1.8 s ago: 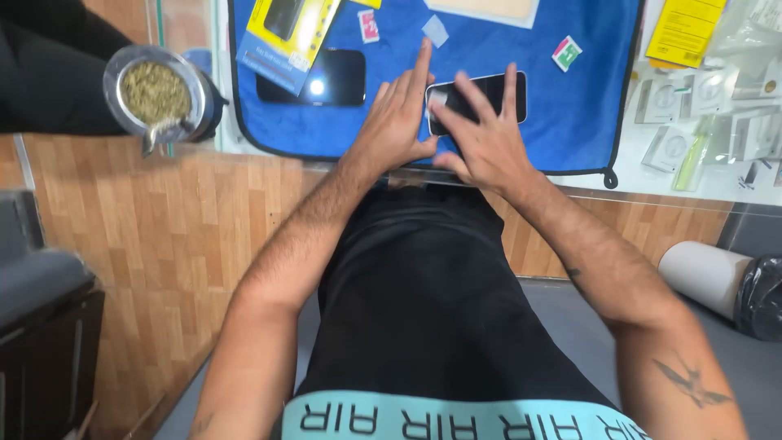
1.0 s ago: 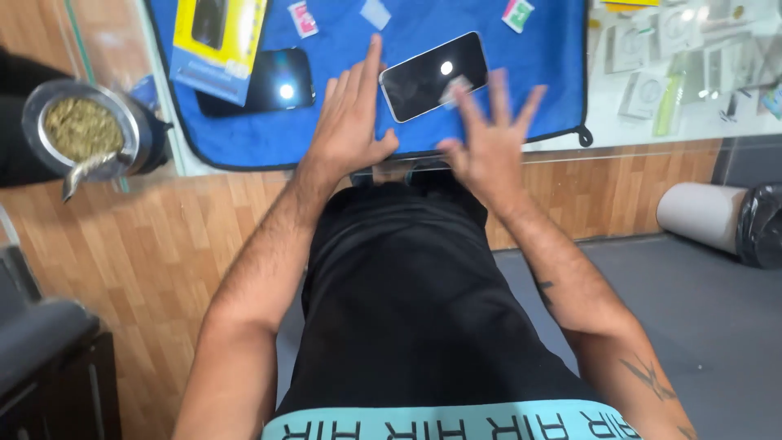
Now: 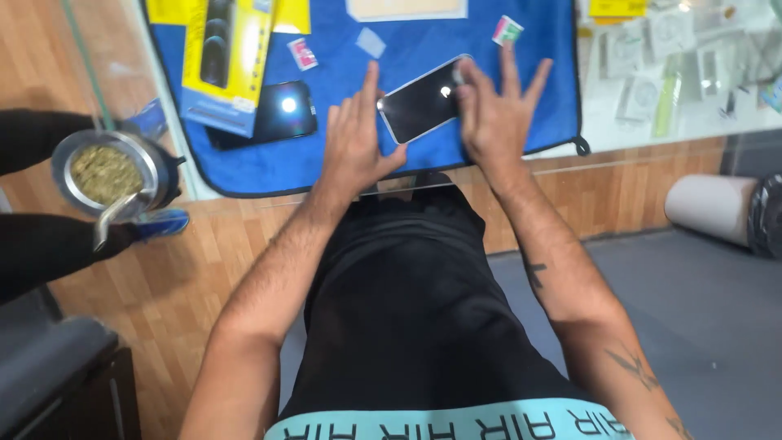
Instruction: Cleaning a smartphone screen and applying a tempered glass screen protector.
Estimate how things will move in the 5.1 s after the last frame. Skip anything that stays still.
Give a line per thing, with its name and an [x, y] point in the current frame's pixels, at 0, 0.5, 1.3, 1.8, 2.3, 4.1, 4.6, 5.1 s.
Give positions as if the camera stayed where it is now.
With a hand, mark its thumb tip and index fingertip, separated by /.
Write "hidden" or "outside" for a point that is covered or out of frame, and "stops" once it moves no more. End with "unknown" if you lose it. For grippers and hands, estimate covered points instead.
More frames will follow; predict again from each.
white-edged smartphone: [426, 100] [420, 110] [427, 110] [401, 128] [388, 122] [419, 85] [387, 102] [407, 84]
small crumpled white wipe: [462, 73] [389, 57] [301, 43] stops
green and pink sachet: [507, 31] [507, 31] [508, 30] [247, 66] stops
translucent white protector sleeve: [407, 7] [407, 7] [407, 7] outside [235, 40] hidden hidden hidden
blue and grey microfiber cloth: [367, 76] [367, 76] [367, 76] [367, 76] [367, 76] hidden [340, 87] [331, 89]
left hand: [403, 145]/[371, 67] [406, 147]/[378, 80] [399, 150]/[384, 84] [374, 169]/[360, 109] [372, 166]/[341, 108] [394, 135]/[379, 70] [405, 132]/[376, 56] [406, 129]/[368, 54]
right hand: [464, 84]/[461, 64] [376, 60]/[373, 36] [502, 42]/[515, 19] [438, 20]/outside outside unknown

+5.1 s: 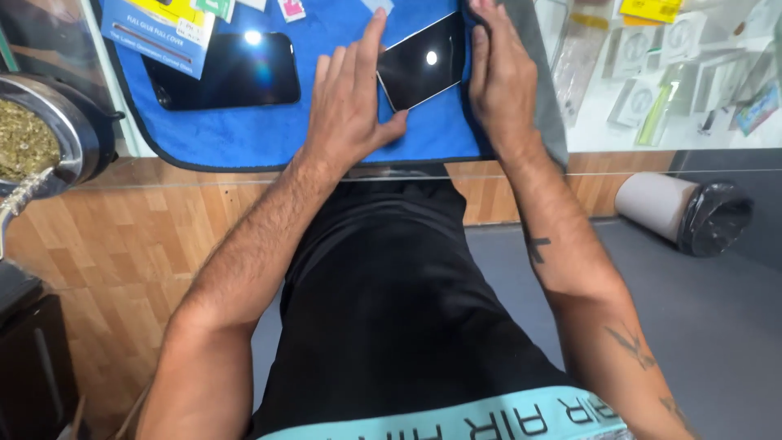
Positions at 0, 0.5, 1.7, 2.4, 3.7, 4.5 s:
white-edged smartphone: [422, 64] [403, 88] [411, 77] [429, 66] [426, 71] [433, 66]
blue and grey microfiber cloth: [330, 55] [350, 44] [359, 35] [339, 20] [355, 33] [351, 28]
right hand: [474, 44]/[466, 16] [431, 80]/[425, 49] [445, 101]/[438, 74] outside [439, 86]/[449, 41] [475, 44]/[472, 11]

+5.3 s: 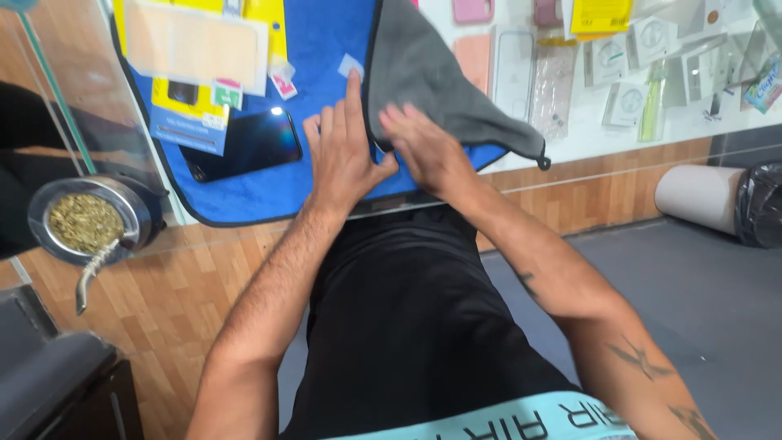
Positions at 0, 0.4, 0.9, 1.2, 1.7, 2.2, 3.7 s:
white-edged smartphone: [395, 102] [393, 97] [434, 116] [418, 110] [394, 134] [378, 135] [377, 142]
blue and grey microfiber cloth: [330, 92] [339, 92] [347, 86] [343, 92] [329, 98] [331, 90] [327, 109]
left hand: [392, 154]/[351, 77] [392, 157]/[332, 106] [398, 104]/[478, 52] [407, 139]/[392, 60] [385, 161]/[348, 99] [396, 153]/[348, 97] [389, 165]/[347, 97]
right hand: [408, 148]/[393, 127] [555, 19]/[549, 39] [566, 21]/[563, 14] [533, 49]/[530, 25] [439, 123]/[424, 105] [389, 144]/[372, 118] [447, 142]/[422, 129]

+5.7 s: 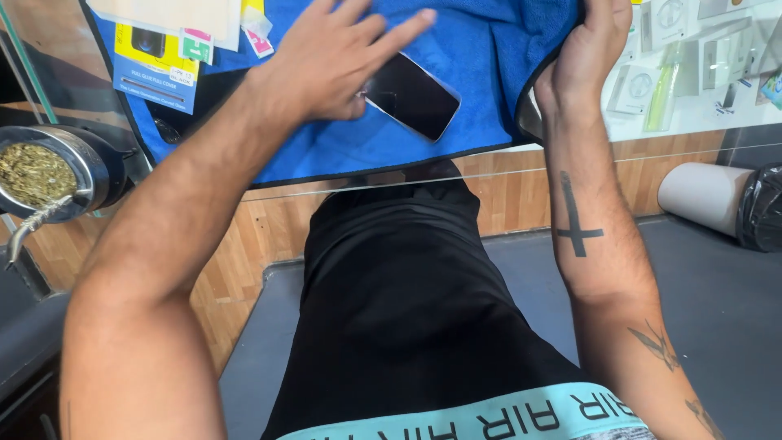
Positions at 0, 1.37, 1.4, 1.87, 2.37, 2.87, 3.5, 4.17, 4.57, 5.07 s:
white-edged smartphone: [409, 95] [389, 84] [390, 86] [405, 75] [416, 79] stops
translucent white protector sleeve: [169, 15] [169, 15] [169, 15] [169, 15] [169, 15] [141, 10] outside [385, 80] [444, 56] [534, 16]
blue and grey microfiber cloth: hidden [319, 60] [321, 62] [327, 65] [322, 79] stops
left hand: [365, 104]/[417, 15] [375, 138]/[330, 59] [374, 136]/[332, 58] [387, 113]/[366, 20] [222, 88]/[204, 63] [195, 86]/[136, 48] [189, 72]/[182, 57] [367, 112]/[371, 104] [302, 60]/[328, 26] [318, 39]/[343, 17]

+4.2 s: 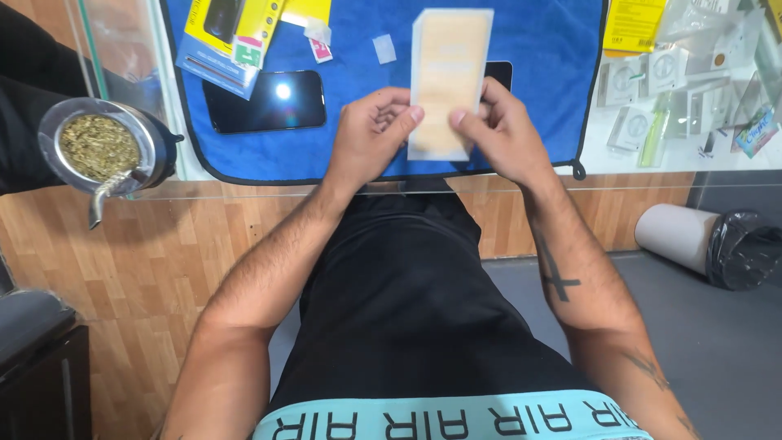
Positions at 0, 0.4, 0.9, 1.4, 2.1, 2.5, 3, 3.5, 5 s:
translucent white protector sleeve: [447, 84] [494, 69] [567, 44] [440, 83] [484, 81] [526, 81] [528, 168] [413, 163] [279, 68]
left hand: [423, 112]/[424, 106] [361, 62]/[393, 34] [380, 44]/[407, 27] [340, 86]/[349, 75] [357, 88]/[367, 83] [362, 90]/[371, 82] [441, 152]/[451, 130] [371, 174]/[369, 162] [265, 83]/[261, 68]
right hand: [462, 102]/[455, 97] [536, 40]/[537, 62] [601, 6]/[606, 26] [452, 73]/[476, 102] [501, 67]/[522, 97] [544, 67]/[564, 96] [529, 189]/[561, 204] [471, 189]/[473, 161] unknown

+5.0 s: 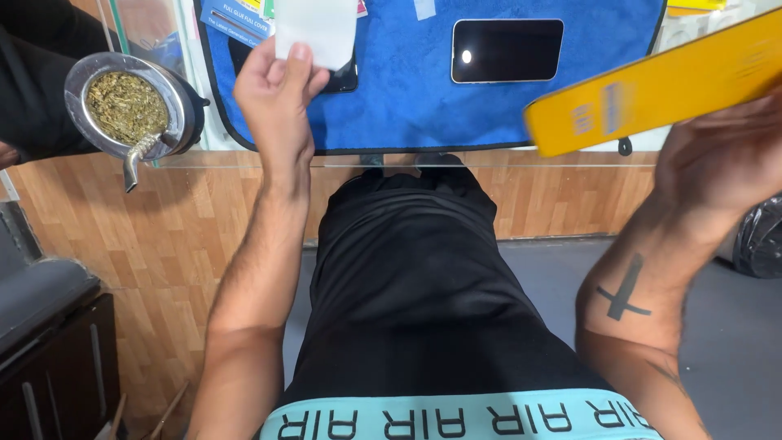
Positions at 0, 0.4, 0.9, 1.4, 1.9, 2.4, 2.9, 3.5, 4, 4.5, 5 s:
yellow-backed glass screen protector: hidden [476, 166] [455, 124] [480, 56] [481, 55] [504, 56] [535, 57] [568, 60] [579, 61] [597, 136] [536, 196]
left hand: [303, 42]/[296, 26] [368, 113]/[366, 100] [423, 103]/[424, 103] [413, 110]/[412, 103] [412, 111]/[411, 106] [413, 110]/[411, 106] [413, 109]/[411, 105] [412, 106]/[411, 102] [414, 105]/[412, 102] [450, 122]/[455, 121] [496, 175]/[501, 165]

